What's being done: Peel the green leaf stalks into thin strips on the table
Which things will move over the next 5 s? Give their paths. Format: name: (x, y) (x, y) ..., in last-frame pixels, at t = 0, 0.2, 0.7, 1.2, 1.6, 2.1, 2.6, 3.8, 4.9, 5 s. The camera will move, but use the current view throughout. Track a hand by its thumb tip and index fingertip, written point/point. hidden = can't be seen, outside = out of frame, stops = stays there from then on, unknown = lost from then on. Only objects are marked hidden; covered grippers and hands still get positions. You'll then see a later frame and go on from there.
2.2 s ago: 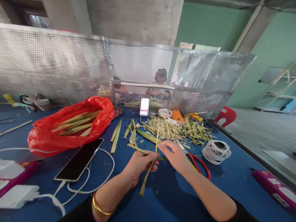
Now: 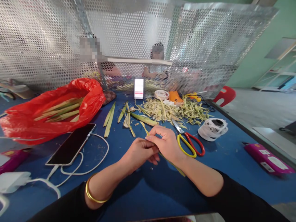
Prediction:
crossed green leaf strips: (155, 147) (153, 142) (148, 134) (150, 137) (149, 135) (148, 134) (148, 136) (145, 129) (152, 136) (152, 135)
left hand: (161, 148)/(161, 156) (157, 138)/(159, 144) (150, 132)/(151, 134) (151, 135)/(153, 136) (150, 134)/(149, 133) (148, 134)/(149, 132) (151, 136)/(151, 135) (143, 131)/(147, 125) (153, 136)/(154, 134) (152, 134)/(155, 135)
right hand: (148, 135)/(150, 141) (153, 127)/(150, 129) (151, 136)/(158, 144) (153, 128)/(155, 136) (150, 134)/(148, 137) (151, 132)/(152, 138) (152, 131)/(146, 130) (146, 134)/(149, 141) (155, 135)/(158, 140) (155, 134)/(158, 140)

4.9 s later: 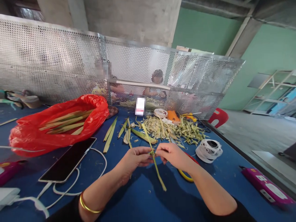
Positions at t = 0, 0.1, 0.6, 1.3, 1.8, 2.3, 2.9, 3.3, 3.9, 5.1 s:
crossed green leaf strips: (153, 154) (152, 153) (146, 151) (146, 154) (150, 162) (146, 153) (146, 153) (147, 153) (147, 151) (152, 153)
left hand: (154, 153)/(154, 151) (153, 151)/(155, 153) (149, 148)/(148, 148) (151, 153)/(151, 153) (157, 161)/(157, 169) (147, 153)/(151, 149) (150, 153)/(152, 150) (153, 153)/(154, 151) (151, 152)/(150, 149) (154, 155)/(156, 151)
right hand: (156, 153)/(158, 159) (156, 152)/(158, 159) (152, 155)/(156, 159) (155, 150)/(155, 154) (153, 155)/(153, 159) (150, 162)/(148, 165) (145, 168)/(139, 167) (151, 157)/(150, 161) (155, 147)/(155, 152) (156, 149)/(157, 153)

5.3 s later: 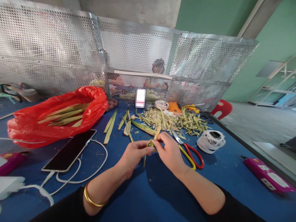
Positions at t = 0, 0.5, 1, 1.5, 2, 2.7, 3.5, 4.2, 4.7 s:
crossed green leaf strips: (152, 144) (145, 141) (145, 138) (147, 142) (148, 142) (149, 142) (149, 143) (150, 143) (155, 150)
left hand: (155, 147)/(156, 143) (148, 140)/(147, 141) (146, 138)/(145, 137) (151, 143)/(149, 143) (150, 143)/(147, 143) (149, 144)/(148, 144) (149, 145)/(148, 144) (149, 147)/(150, 148) (152, 155)/(157, 153)
right hand: (155, 140)/(156, 143) (148, 150)/(148, 154) (153, 144)/(149, 141) (152, 144)/(150, 147) (152, 147)/(156, 154) (152, 145)/(155, 153) (153, 147)/(154, 154) (151, 142)/(155, 153) (154, 142)/(156, 147)

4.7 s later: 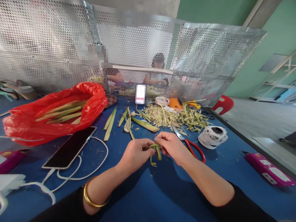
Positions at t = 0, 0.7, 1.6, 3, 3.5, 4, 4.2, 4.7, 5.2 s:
crossed green leaf strips: (156, 146) (160, 152) (159, 157) (145, 140) (144, 139) (142, 135) (142, 136) (145, 135) (145, 139)
left hand: (153, 151)/(158, 150) (160, 155)/(160, 159) (165, 156)/(165, 165) (148, 136)/(149, 141) (148, 133)/(149, 138) (149, 135)/(148, 136) (148, 136)/(147, 134) (145, 131)/(149, 138) (151, 136)/(150, 138)
right hand: (155, 138)/(157, 144) (156, 135)/(156, 139) (156, 134)/(156, 136) (151, 144)/(156, 153) (151, 144)/(150, 145) (147, 153)/(150, 163) (145, 158)/(149, 167) (155, 138)/(154, 135) (153, 138)/(157, 147)

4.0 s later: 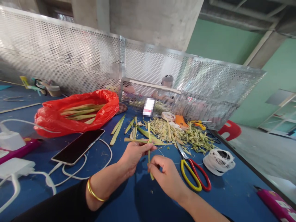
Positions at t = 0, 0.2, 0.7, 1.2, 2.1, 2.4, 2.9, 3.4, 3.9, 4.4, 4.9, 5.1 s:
crossed green leaf strips: (149, 144) (150, 145) (152, 145) (152, 148) (159, 163) (163, 171) (157, 153) (155, 149) (155, 149) (155, 149) (157, 154) (162, 160)
left hand: (156, 145)/(155, 146) (155, 146)/(154, 144) (153, 140)/(156, 148) (158, 146)/(156, 149) (166, 159)/(161, 169) (172, 171)/(167, 181) (161, 150)/(163, 156) (159, 150)/(159, 147) (156, 147)/(155, 144) (158, 147)/(157, 150) (162, 153)/(161, 157) (166, 162)/(162, 171)
right hand: (152, 163)/(154, 174) (149, 168)/(153, 179) (162, 149)/(161, 146) (160, 149)/(162, 159) (166, 143)/(168, 139) (156, 157)/(159, 163) (170, 146)/(169, 146) (154, 160)/(157, 170) (153, 162)/(154, 173) (161, 154)/(161, 161) (163, 148)/(162, 152) (162, 149)/(162, 153)

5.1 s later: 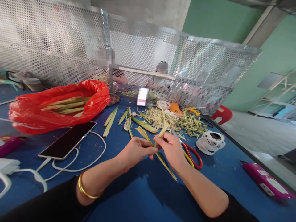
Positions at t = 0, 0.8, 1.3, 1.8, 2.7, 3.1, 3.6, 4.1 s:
crossed green leaf strips: (154, 147) (147, 139) (151, 143) (153, 140) (152, 140) (153, 141) (151, 143) (155, 149)
left hand: (158, 148)/(155, 157) (149, 139)/(148, 136) (156, 144)/(155, 143) (154, 137)/(157, 140) (156, 143)/(156, 145) (158, 145)/(156, 147) (154, 144)/(154, 147) (159, 153)/(158, 157)
right hand: (155, 137)/(154, 140) (154, 140)/(152, 145) (153, 141)/(149, 142) (154, 138)/(150, 137) (156, 138)/(151, 136) (155, 135)/(151, 138) (152, 138)/(149, 138) (154, 141)/(156, 142)

